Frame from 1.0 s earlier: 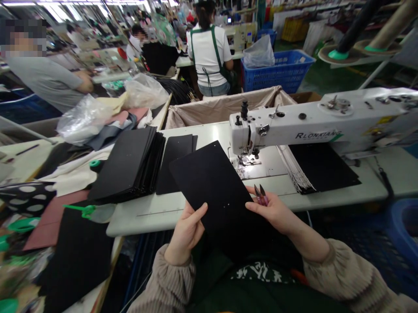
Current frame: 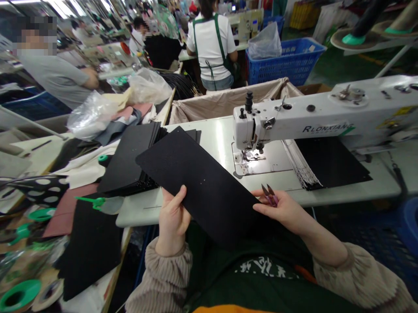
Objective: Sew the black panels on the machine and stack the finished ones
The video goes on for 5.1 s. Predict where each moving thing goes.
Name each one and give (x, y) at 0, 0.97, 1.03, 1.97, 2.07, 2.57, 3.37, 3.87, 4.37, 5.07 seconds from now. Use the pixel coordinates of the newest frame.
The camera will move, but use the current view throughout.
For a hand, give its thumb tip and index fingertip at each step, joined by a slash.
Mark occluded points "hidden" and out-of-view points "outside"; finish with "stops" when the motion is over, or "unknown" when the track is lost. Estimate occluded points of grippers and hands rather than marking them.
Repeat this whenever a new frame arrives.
black fabric panel: (199, 185) (159, 156) (139, 149) (141, 140) (142, 139) (128, 157) stops
black fabric panel: (330, 159) (330, 159) (330, 159) (329, 158) (321, 161) (232, 219) (236, 195) (237, 194) (236, 194) (234, 189)
thread snips: (270, 197) (277, 193) (288, 195) (344, 194) (344, 217) (293, 193) (251, 173) stops
left hand: (186, 186)/(169, 171) (142, 153)/(133, 141) (122, 141)/(115, 130) unknown
right hand: (255, 206)/(249, 196) (262, 198)/(261, 200) (272, 199)/(269, 197) (350, 199)/(336, 181) (340, 215)/(324, 197) (248, 188)/(239, 183) (254, 174)/(246, 163) stops

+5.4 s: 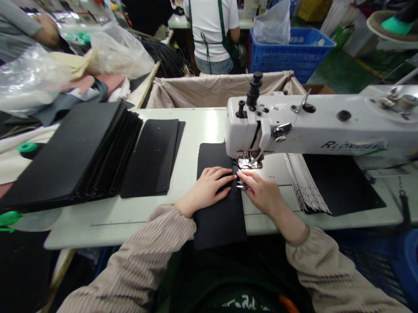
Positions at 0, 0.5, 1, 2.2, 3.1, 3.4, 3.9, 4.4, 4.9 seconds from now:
black fabric panel: (219, 191) (220, 172) (217, 159) (214, 136) (213, 136) (213, 137) (190, 217) (223, 214) (224, 214)
thread snips: (243, 185) (243, 185) (243, 185) (245, 185) (245, 185) (245, 183) (283, 211) (306, 235) (284, 231)
left hand: (230, 188)/(238, 178) (229, 188)/(238, 179) (229, 187)/(237, 179) (230, 181)/(233, 165) (229, 180)/(228, 158) (228, 170)/(220, 153) (198, 236)/(202, 216) (275, 237)/(275, 224) (276, 233)/(274, 232)
right hand: (246, 186)/(238, 173) (246, 186)/(238, 174) (247, 186)/(239, 174) (248, 187)/(240, 174) (248, 186)/(241, 174) (249, 186)/(241, 175) (279, 212)/(269, 200) (303, 239)/(299, 234) (285, 237)/(286, 239)

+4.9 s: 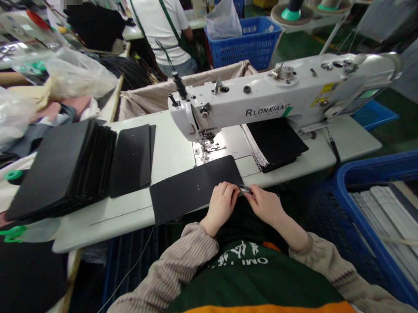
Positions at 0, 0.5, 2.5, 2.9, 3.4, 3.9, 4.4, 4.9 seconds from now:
black fabric panel: (196, 189) (197, 188) (42, 165) (43, 168) stops
black fabric panel: (276, 140) (276, 140) (275, 142) (240, 164) (193, 211) (200, 193) stops
thread snips: (247, 190) (249, 188) (283, 172) (232, 225) (208, 165) (211, 166) stops
left hand: (238, 192)/(238, 193) (198, 214)/(198, 203) (61, 192)/(56, 177) (172, 173)/(180, 160) (194, 191)/(197, 177) (202, 175)/(203, 160) stops
right hand: (247, 194)/(250, 196) (243, 192)/(243, 182) (280, 172)/(275, 157) (238, 218)/(223, 213) (215, 169)/(205, 162) (215, 167)/(206, 158) stops

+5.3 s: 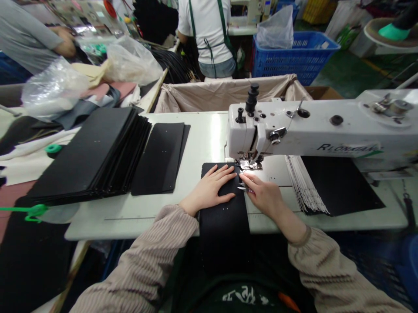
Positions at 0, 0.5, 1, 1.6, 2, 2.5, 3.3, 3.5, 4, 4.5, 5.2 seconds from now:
black fabric panel: (225, 213) (222, 209) (221, 197) (222, 174) (220, 162) (218, 151) (217, 137) (217, 138) (216, 139) (216, 141) (203, 231)
thread snips: (244, 187) (245, 187) (245, 187) (245, 186) (245, 186) (245, 187) (245, 188) (246, 189) (246, 188) (245, 184) (282, 208)
left hand: (234, 196)/(238, 175) (232, 192)/(238, 180) (232, 192)/(238, 180) (231, 192)/(238, 181) (230, 191)/(237, 181) (230, 190)/(237, 179) (233, 181)/(234, 163) (233, 181)/(234, 163) unknown
right hand: (249, 189)/(240, 175) (249, 189)/(240, 176) (250, 189)/(241, 176) (250, 189)/(241, 176) (249, 189)/(241, 177) (250, 189)/(241, 176) (251, 189)/(241, 176) (250, 189)/(241, 176) (250, 189)/(241, 177) (251, 188)/(242, 177) (275, 208)/(270, 202)

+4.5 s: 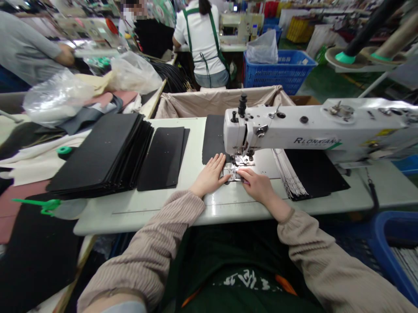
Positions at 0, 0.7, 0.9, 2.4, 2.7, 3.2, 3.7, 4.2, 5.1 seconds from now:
black fabric panel: (214, 139) (204, 208) (222, 203) (217, 218) (220, 220) (155, 182) (100, 149) (98, 152) (98, 152)
black fabric panel: (313, 170) (313, 170) (313, 170) (313, 170) (313, 170) (313, 170) (315, 172) (268, 189) (222, 206)
thread snips: (240, 178) (271, 195) (287, 208) (285, 197) (284, 191) (295, 200) (323, 208) (246, 248) (238, 180)
left hand: (230, 176)/(227, 156) (210, 223)/(212, 215) (242, 225)/(239, 209) (168, 213)/(167, 206) (165, 209)/(167, 198) unknown
right hand: (245, 181)/(237, 172) (265, 195)/(262, 191) (279, 207)/(276, 206) (274, 199)/(271, 195) (272, 195)/(270, 190) (280, 200)/(275, 192) (315, 207)/(313, 187) (253, 247)/(240, 239) (243, 181)/(235, 169)

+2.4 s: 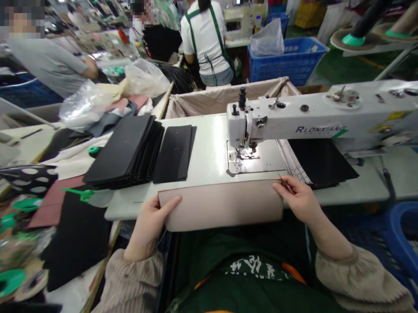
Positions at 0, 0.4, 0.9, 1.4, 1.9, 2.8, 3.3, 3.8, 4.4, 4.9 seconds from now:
black fabric panel: (222, 205) (225, 207) (167, 173) (120, 146) stops
black fabric panel: (321, 161) (321, 161) (321, 161) (320, 161) (271, 178) (228, 197) (229, 195) (229, 195) (228, 192) (226, 180)
thread snips: (287, 185) (286, 179) (295, 186) (327, 196) (248, 231) (243, 172) stops
right hand: (276, 187)/(273, 184) (274, 183)/(273, 179) (281, 187)/(277, 181) (319, 195)/(317, 176) (255, 230)/(243, 223) (247, 173)/(240, 162) stops

